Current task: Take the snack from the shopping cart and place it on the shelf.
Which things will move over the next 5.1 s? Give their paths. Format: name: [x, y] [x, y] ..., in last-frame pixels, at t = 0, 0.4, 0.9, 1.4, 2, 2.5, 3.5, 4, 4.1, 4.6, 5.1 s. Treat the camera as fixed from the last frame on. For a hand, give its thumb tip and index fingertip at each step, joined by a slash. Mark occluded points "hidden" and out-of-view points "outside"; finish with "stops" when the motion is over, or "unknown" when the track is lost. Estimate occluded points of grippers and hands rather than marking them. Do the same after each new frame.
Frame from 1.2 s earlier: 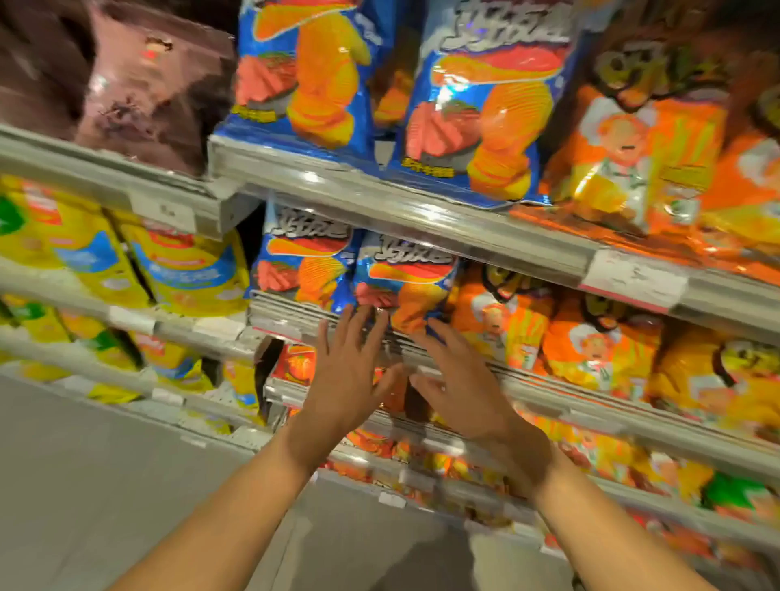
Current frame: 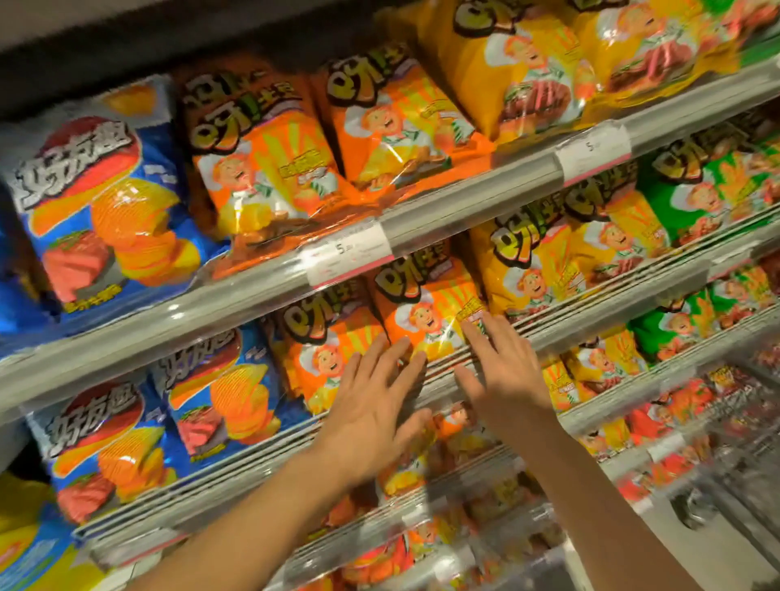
left hand: [428, 408]/[418, 353] [449, 401]/[426, 369] [576, 282]/[549, 239] [644, 250]/[611, 206] [710, 261]/[692, 212] [700, 388]/[664, 352] [640, 429]/[600, 386] [606, 438]/[563, 393] [606, 438]/[562, 396] [521, 461]/[477, 432] [510, 485]/[464, 449]
right hand: [458, 370]/[464, 324] [464, 398]/[458, 344] [603, 310]/[620, 261] [711, 253]/[732, 197] [722, 262]/[740, 212] [721, 352]/[713, 311] [600, 366]/[589, 347] [544, 366]/[530, 342] [531, 367]/[519, 336] [504, 418]/[485, 393] [510, 457]/[485, 416]

